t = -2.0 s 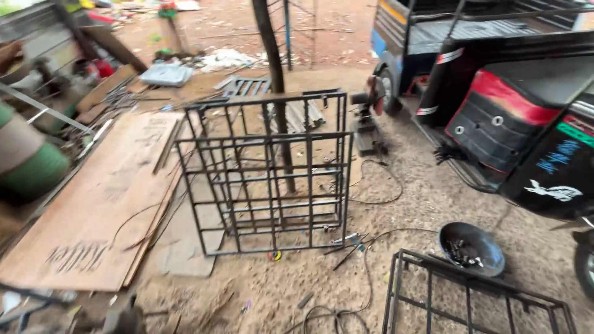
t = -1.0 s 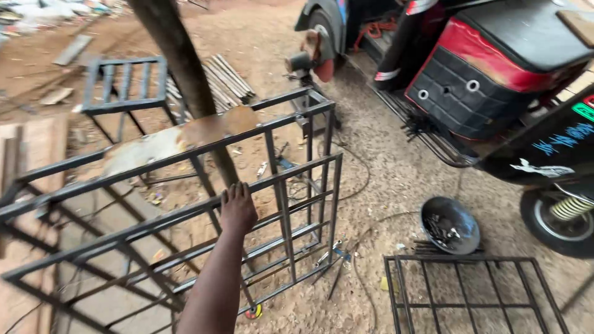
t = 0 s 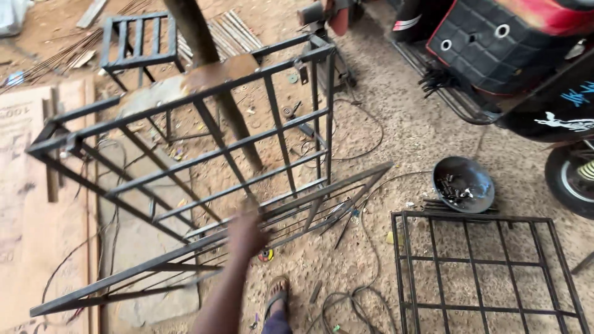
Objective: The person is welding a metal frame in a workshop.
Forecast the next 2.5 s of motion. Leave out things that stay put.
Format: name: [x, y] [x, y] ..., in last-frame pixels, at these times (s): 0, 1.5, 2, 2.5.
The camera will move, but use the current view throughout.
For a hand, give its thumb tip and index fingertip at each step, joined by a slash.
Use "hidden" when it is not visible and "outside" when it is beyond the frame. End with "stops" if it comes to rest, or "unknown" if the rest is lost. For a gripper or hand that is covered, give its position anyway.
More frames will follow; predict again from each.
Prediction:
flat welded metal grid panel: [232, 249] [307, 274] outside outside
right hand: outside/[365, 329] [320, 305]/[323, 301] outside outside

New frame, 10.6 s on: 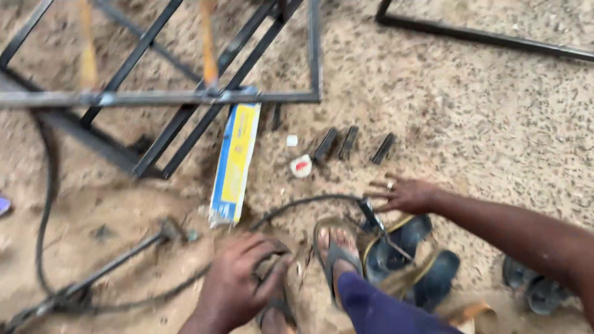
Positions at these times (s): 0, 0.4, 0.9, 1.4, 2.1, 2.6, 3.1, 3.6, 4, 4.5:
flat welded metal grid panel: [158, 42] [158, 42] outside outside [107, 56] stops
welding electrode holder with cable: [371, 216] [371, 216] [371, 216] [371, 216] [371, 216] [371, 216] [382, 220] [379, 220] [396, 165] [441, 180]
short square steel tube piece: [383, 148] [383, 148] [383, 148] [383, 148] [375, 143] [344, 177] [277, 184] [222, 195] [216, 202] [222, 201]
left hand: [286, 259]/[280, 252] [315, 151]/[308, 165] [313, 93]/[314, 102] [280, 110]/[287, 112] [257, 170]/[275, 172] [339, 172]/[339, 167] [268, 180]/[261, 168] [208, 190]/[199, 178] [205, 201]/[199, 188] [206, 195]/[211, 184]
right hand: [399, 209]/[368, 215] [379, 210]/[362, 219] [460, 190]/[456, 179] [437, 202]/[432, 191] [373, 153]/[371, 144] [382, 180]/[376, 166] [397, 221]/[365, 215] [385, 221]/[369, 223] [395, 173]/[390, 168] [441, 189]/[450, 182]

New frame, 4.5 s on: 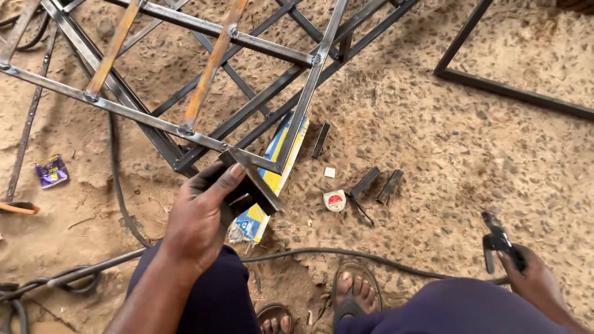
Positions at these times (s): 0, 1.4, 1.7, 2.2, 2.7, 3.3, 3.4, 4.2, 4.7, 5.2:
welding electrode holder with cable: [501, 243] [490, 262] [463, 224] [449, 220] [432, 209] [374, 186] [377, 189] [366, 182] [360, 180] [365, 177]
short square steel tube piece: [251, 181] [247, 152] [248, 151] [256, 149] stops
left hand: [237, 172]/[244, 166] [264, 152]/[258, 138] [261, 149]/[256, 136] [263, 151]/[255, 145] [266, 153]/[257, 143] [268, 147]/[260, 131] [268, 147]/[260, 133] [267, 149]/[261, 135] stops
right hand: [500, 257]/[512, 252] [463, 271]/[497, 264] [439, 238]/[469, 220] [431, 234]/[457, 212] [411, 224]/[431, 201] [356, 206]/[371, 175] [359, 208]/[373, 179] [349, 204]/[366, 177] [342, 203]/[361, 175] [346, 201]/[365, 175]

